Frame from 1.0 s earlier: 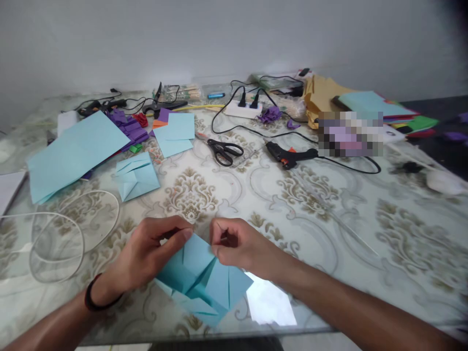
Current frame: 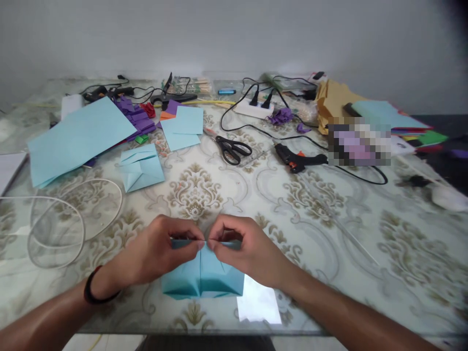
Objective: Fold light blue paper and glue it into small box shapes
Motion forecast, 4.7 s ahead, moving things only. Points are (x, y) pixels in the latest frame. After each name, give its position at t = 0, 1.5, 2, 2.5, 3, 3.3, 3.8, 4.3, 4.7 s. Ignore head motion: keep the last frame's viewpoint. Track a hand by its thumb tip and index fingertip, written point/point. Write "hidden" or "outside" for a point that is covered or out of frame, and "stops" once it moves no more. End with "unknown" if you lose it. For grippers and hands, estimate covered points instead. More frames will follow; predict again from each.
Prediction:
light blue folded paper box: (203, 270) (195, 237) (211, 280) (214, 279) (209, 277) (205, 266) (203, 246) (201, 267) (196, 256)
left hand: (203, 242)/(205, 252) (200, 229)/(193, 238) (204, 240)/(197, 244) (206, 238)/(190, 251) (202, 232)/(195, 248) (195, 223)/(187, 238) (192, 219)/(184, 230) (202, 241)/(202, 251) (193, 229)/(195, 240)
right hand: (209, 244)/(214, 248) (214, 225)/(225, 234) (208, 250)/(224, 248) (211, 243)/(216, 242) (214, 245)/(218, 244) (214, 243)/(220, 241) (216, 227)/(223, 231) (211, 245)/(213, 247) (220, 234)/(230, 237)

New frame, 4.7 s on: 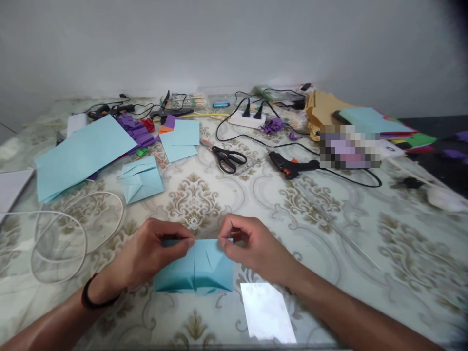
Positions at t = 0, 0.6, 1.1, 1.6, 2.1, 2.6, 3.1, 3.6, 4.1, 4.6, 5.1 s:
light blue folded paper box: (195, 266) (201, 251) (202, 262) (195, 266) (200, 265) (201, 266) (201, 267) (201, 267) (199, 266) (197, 263) (196, 258)
black hot glue gun: (290, 166) (290, 166) (284, 170) (308, 160) (248, 216) (228, 231) (226, 232) (227, 231) (233, 227) (235, 224) (236, 222)
left hand: (192, 239)/(194, 250) (195, 244)/(200, 217) (195, 259)/(213, 235) (187, 227)/(189, 235) (190, 226)/(192, 229) (191, 229)/(195, 226) (190, 231)/(197, 226) (191, 230)/(195, 226) (190, 229)/(194, 226) (189, 227)/(191, 225) (187, 223)/(188, 220)
right hand: (218, 243)/(227, 246) (228, 211)/(227, 215) (292, 179)/(284, 164) (290, 163)/(293, 169) (234, 222)/(239, 227) (224, 235)/(228, 240) (220, 233)/(231, 242) (222, 233)/(234, 240) (227, 230)/(241, 236) (229, 226)/(245, 233) (234, 227)/(246, 232)

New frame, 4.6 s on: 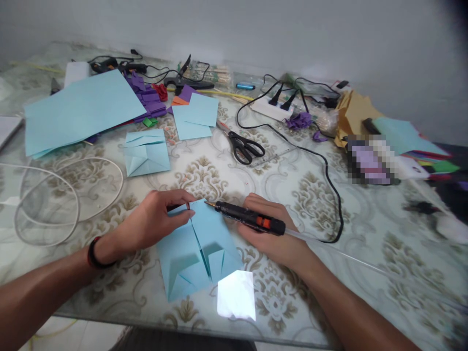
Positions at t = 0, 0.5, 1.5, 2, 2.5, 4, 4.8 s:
light blue folded paper box: (197, 250) (197, 245) (194, 240) (195, 240) (195, 242) (198, 250) (196, 252)
black hot glue gun: (249, 217) (249, 215) (250, 214) (250, 214) (248, 215) (268, 191) (273, 192)
left hand: (194, 211)/(195, 210) (192, 207)/(192, 204) (190, 203)/(189, 199) (190, 203)/(189, 198) (189, 210)/(192, 198) (182, 229)/(203, 225) (193, 227)/(196, 216)
right hand: (237, 217)/(255, 228) (241, 219)/(256, 227) (246, 219)/(258, 227) (248, 220)/(259, 228) (247, 220)/(254, 229) (274, 196)/(260, 190) (235, 240)/(206, 238)

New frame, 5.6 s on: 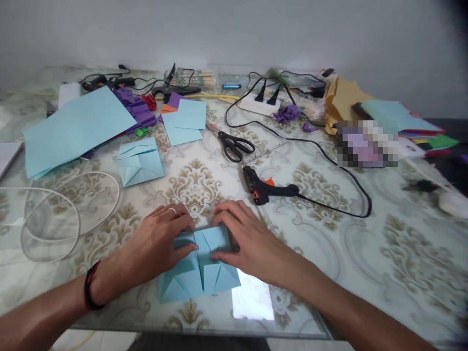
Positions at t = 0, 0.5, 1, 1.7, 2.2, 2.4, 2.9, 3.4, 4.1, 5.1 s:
light blue folded paper box: (199, 263) (209, 262) (201, 278) (207, 274) (207, 284) (204, 288) (202, 291) (201, 275) (198, 269) (201, 280)
left hand: (190, 242)/(192, 234) (196, 230)/(200, 233) unknown
right hand: (215, 253)/(214, 232) (214, 246)/(212, 233) (207, 256)/(224, 257) (210, 250)/(228, 255) (208, 252)/(240, 253) (210, 245)/(225, 251) (209, 247)/(225, 253) (207, 260)/(229, 261) (212, 259)/(233, 264) (209, 250)/(230, 261)

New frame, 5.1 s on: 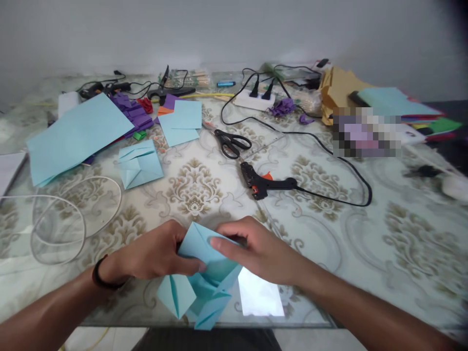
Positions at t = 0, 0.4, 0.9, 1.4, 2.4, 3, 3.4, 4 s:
light blue folded paper box: (203, 275) (201, 241) (198, 252) (196, 248) (201, 234) (209, 270) (203, 268) (194, 270)
black hot glue gun: (262, 182) (262, 182) (262, 182) (262, 182) (262, 182) (262, 182) (257, 181) (279, 164)
left hand: (203, 265)/(193, 273) (199, 230)/(195, 242) (198, 238)/(192, 247) unknown
right hand: (209, 245)/(230, 255) (213, 231)/(214, 237) (207, 248)/(210, 252) (209, 240)/(204, 222) (227, 210)/(221, 187) (216, 219)/(217, 231) (270, 181)/(257, 169) (268, 176)/(271, 173)

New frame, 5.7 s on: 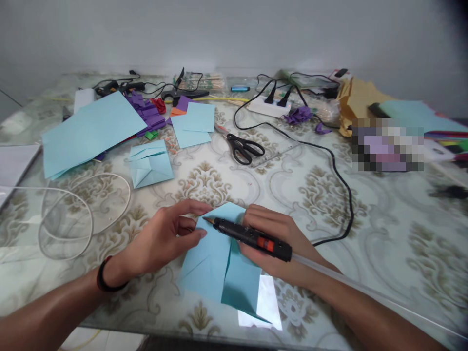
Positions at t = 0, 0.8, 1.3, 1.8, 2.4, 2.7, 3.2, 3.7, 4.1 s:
light blue folded paper box: (223, 259) (220, 256) (219, 253) (216, 250) (213, 249) (212, 247) (210, 246) stops
black hot glue gun: (251, 239) (259, 233) (264, 228) (270, 224) (274, 220) (276, 216) (274, 217) (279, 219) (280, 217)
left hand: (208, 230)/(212, 212) (203, 228)/(209, 205) (201, 225)/(207, 204) (197, 223)/(203, 201) (196, 220)/(200, 201) (198, 220)/(203, 200) (198, 221)/(203, 199) (197, 221)/(203, 199) (195, 218)/(201, 197)
right hand: (240, 240)/(255, 247) (248, 234)/(265, 242) (251, 229)/(267, 238) (258, 222)/(281, 235) (261, 220)/(285, 232) (262, 219)/(284, 230) (254, 215)/(270, 226) (258, 216)/(280, 230) (259, 213)/(281, 229)

